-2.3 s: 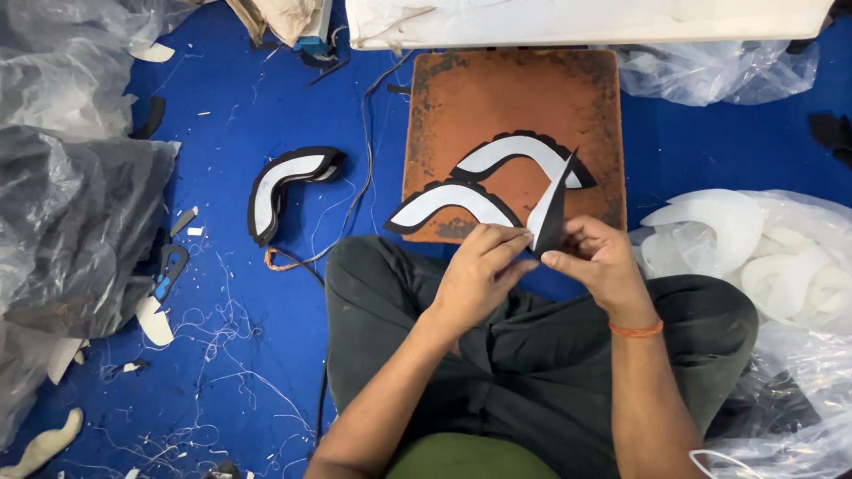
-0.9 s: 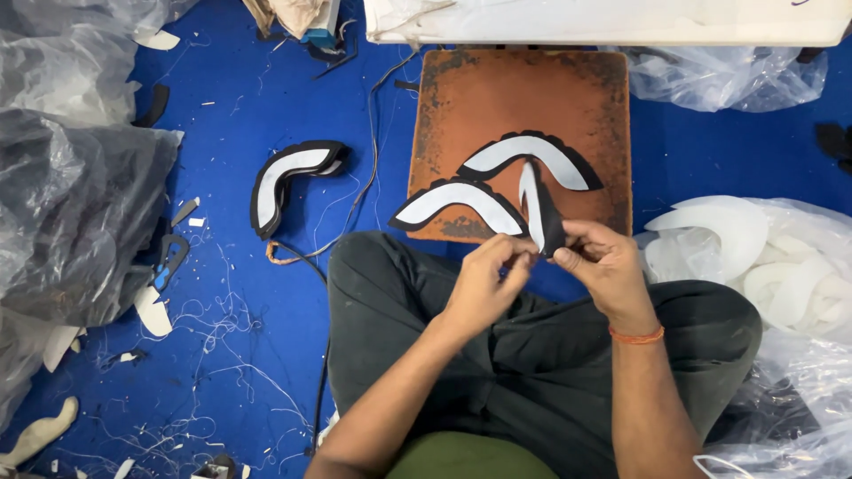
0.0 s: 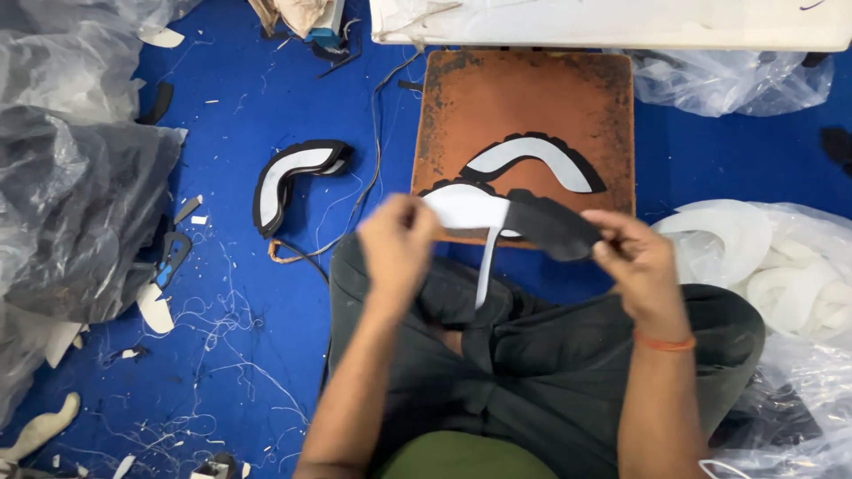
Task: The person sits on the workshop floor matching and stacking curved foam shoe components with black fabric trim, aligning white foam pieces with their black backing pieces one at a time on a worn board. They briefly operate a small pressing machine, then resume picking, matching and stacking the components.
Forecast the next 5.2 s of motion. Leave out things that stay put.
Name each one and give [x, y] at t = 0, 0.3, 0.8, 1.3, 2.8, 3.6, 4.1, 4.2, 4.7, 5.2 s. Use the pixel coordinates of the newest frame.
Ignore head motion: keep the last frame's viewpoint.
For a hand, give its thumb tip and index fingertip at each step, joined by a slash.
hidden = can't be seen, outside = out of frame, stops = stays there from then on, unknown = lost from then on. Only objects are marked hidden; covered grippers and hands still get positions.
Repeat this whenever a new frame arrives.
curved black fabric backing piece: [543, 221] [546, 202] [550, 182] [546, 170] stops
curved white foam piece: [473, 210] [340, 173] [260, 186] [543, 246] [547, 179] stops
left hand: [426, 207]/[422, 207] [259, 184]/[266, 183] [255, 178]/[257, 180] [546, 236]/[539, 229] [492, 204]/[490, 204] [490, 202]/[487, 201] [492, 208]/[490, 206] stops
right hand: [585, 249]/[584, 219] [608, 227]/[606, 207] [612, 221]/[622, 199] [535, 251]/[550, 204] [599, 187]/[602, 184] [593, 193]/[599, 191] stops

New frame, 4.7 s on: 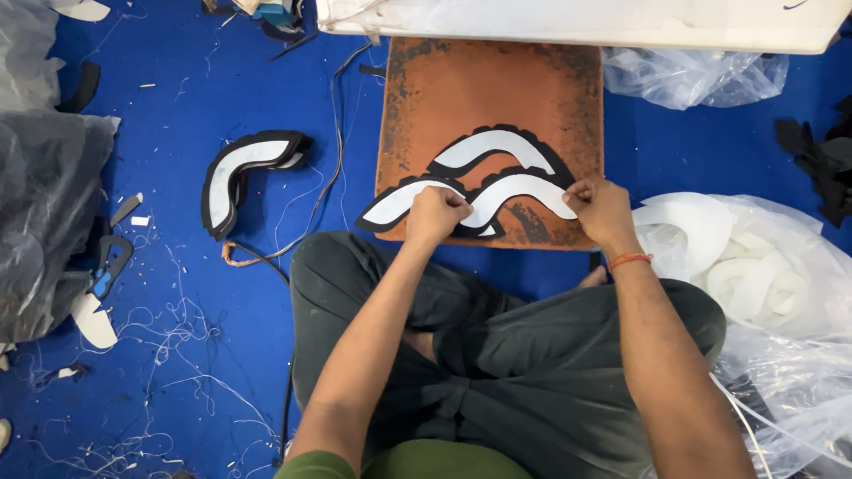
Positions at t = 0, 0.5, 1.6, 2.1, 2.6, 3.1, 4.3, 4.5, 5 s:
curved black fabric backing piece: [498, 128] [498, 128] [498, 128] [498, 128] [498, 128] [498, 128] [505, 124] [509, 125] [551, 101]
curved white foam piece: [497, 140] [497, 140] [497, 140] [497, 140] [497, 140] [497, 140] [503, 137] [506, 138] [544, 121]
left hand: [472, 209]/[466, 209] [468, 210]/[464, 208] [466, 209]/[465, 207] [466, 208]/[465, 204] [470, 211]/[458, 206] [522, 235]/[507, 181] [470, 153]/[451, 132] [472, 156]/[456, 133] [483, 155]/[473, 150]
right hand: [564, 195]/[571, 192] [566, 192]/[572, 190] [567, 189]/[573, 188] [566, 188]/[573, 186] [563, 193]/[568, 179] [550, 250]/[568, 191] [562, 213]/[583, 192] [561, 212]/[581, 194] [580, 189]/[591, 164]

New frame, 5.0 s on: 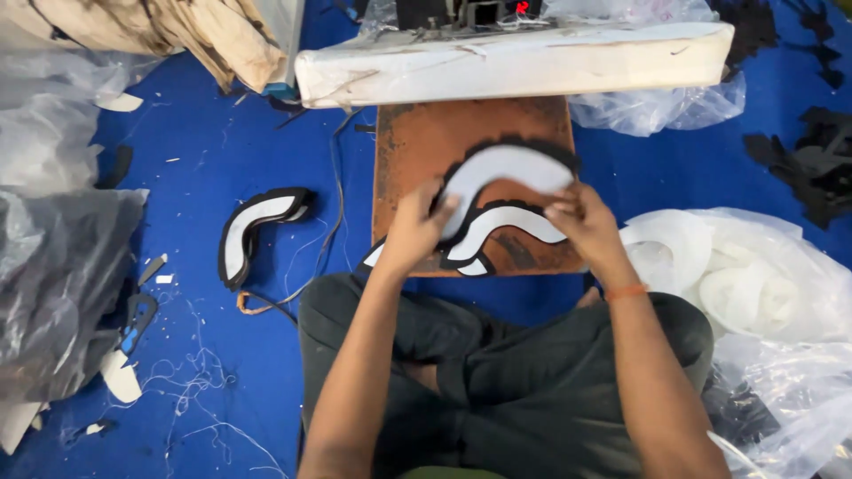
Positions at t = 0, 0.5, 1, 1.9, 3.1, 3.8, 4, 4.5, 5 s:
curved black fabric backing piece: [509, 144] [454, 222] [489, 271] [461, 234] [429, 233] stops
curved white foam piece: [506, 161] [455, 236] [480, 260] [239, 240] [468, 269] [477, 308] [474, 278] [471, 224] [470, 216]
left hand: [453, 195]/[445, 192] [419, 260]/[408, 237] [481, 292]/[476, 281] [164, 259]/[176, 256] [458, 322]/[459, 304] [447, 301]/[458, 276] [452, 305]/[467, 304] [421, 241]/[420, 239] [426, 233]/[424, 233]
right hand: [547, 218]/[556, 194] [536, 248]/[523, 255] [498, 286]/[499, 280] [516, 246]/[512, 248] [506, 301]/[501, 298] [514, 309]/[509, 303] [524, 288]/[516, 284] [537, 236]/[540, 230] [526, 231]/[529, 228]

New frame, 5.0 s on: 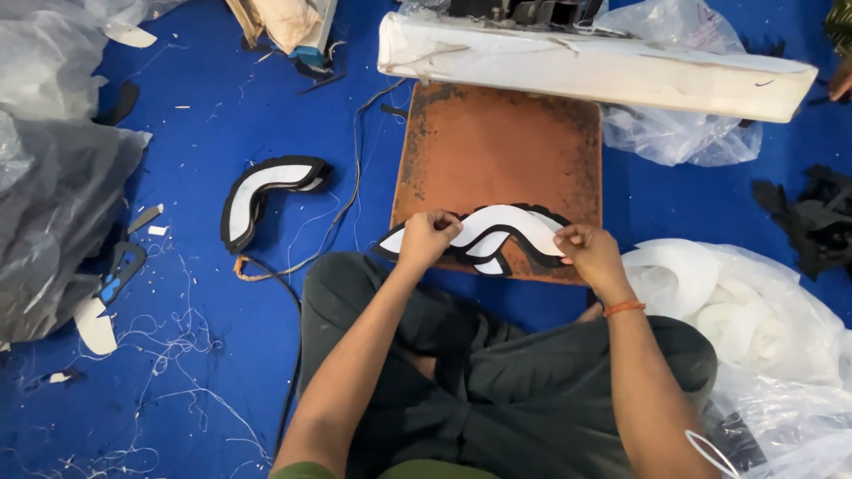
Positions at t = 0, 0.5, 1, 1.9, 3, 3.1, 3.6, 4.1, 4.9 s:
curved black fabric backing piece: [506, 230] [506, 230] [506, 230] [506, 230] [506, 230] [506, 230] [506, 230] [506, 230] [505, 209]
left hand: [459, 225]/[456, 224] [457, 225]/[454, 222] [461, 225]/[457, 223] [466, 222]/[463, 217] [462, 226]/[460, 223] [462, 226]/[460, 224] [461, 223]/[460, 222] [504, 256]/[491, 213] [481, 234]/[462, 208]
right hand: [555, 239]/[557, 237] [553, 247]/[558, 244] [556, 242]/[560, 239] [545, 240]/[553, 237] [542, 241]/[552, 240] [542, 241]/[552, 240] [539, 240]/[550, 239] [504, 268]/[528, 222] [540, 264]/[565, 241]

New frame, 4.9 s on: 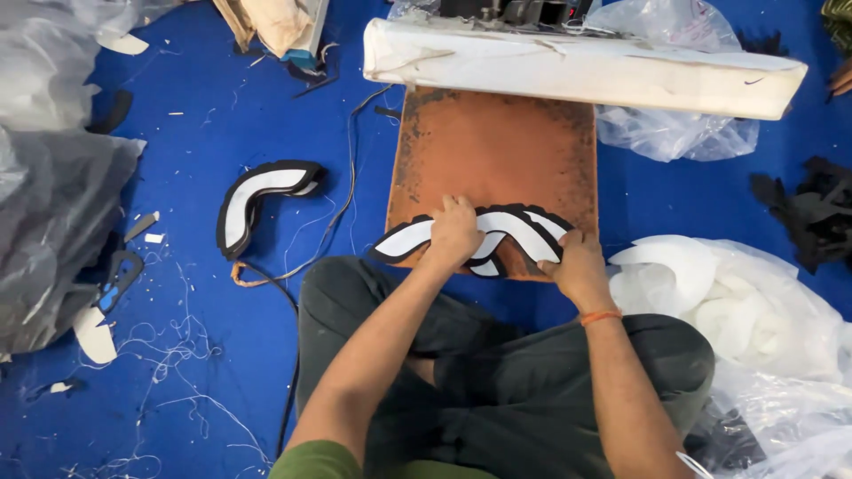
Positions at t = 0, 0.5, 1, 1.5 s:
curved black fabric backing piece: [537, 210] [537, 210] [537, 210] [545, 194]
curved white foam piece: [547, 225] [547, 225] [547, 225] [549, 204]
curved black fabric backing piece: [499, 209] [530, 200] [498, 111] [481, 112]
curved white foam piece: [501, 222] [518, 217] [493, 125] [482, 124]
left hand: [480, 233]/[461, 208] [490, 233]/[473, 202] [478, 174]/[463, 158] [499, 232]/[484, 207]
right hand: [540, 262]/[564, 238] [563, 233]/[569, 225] [567, 239]/[592, 218] [560, 243]/[584, 222]

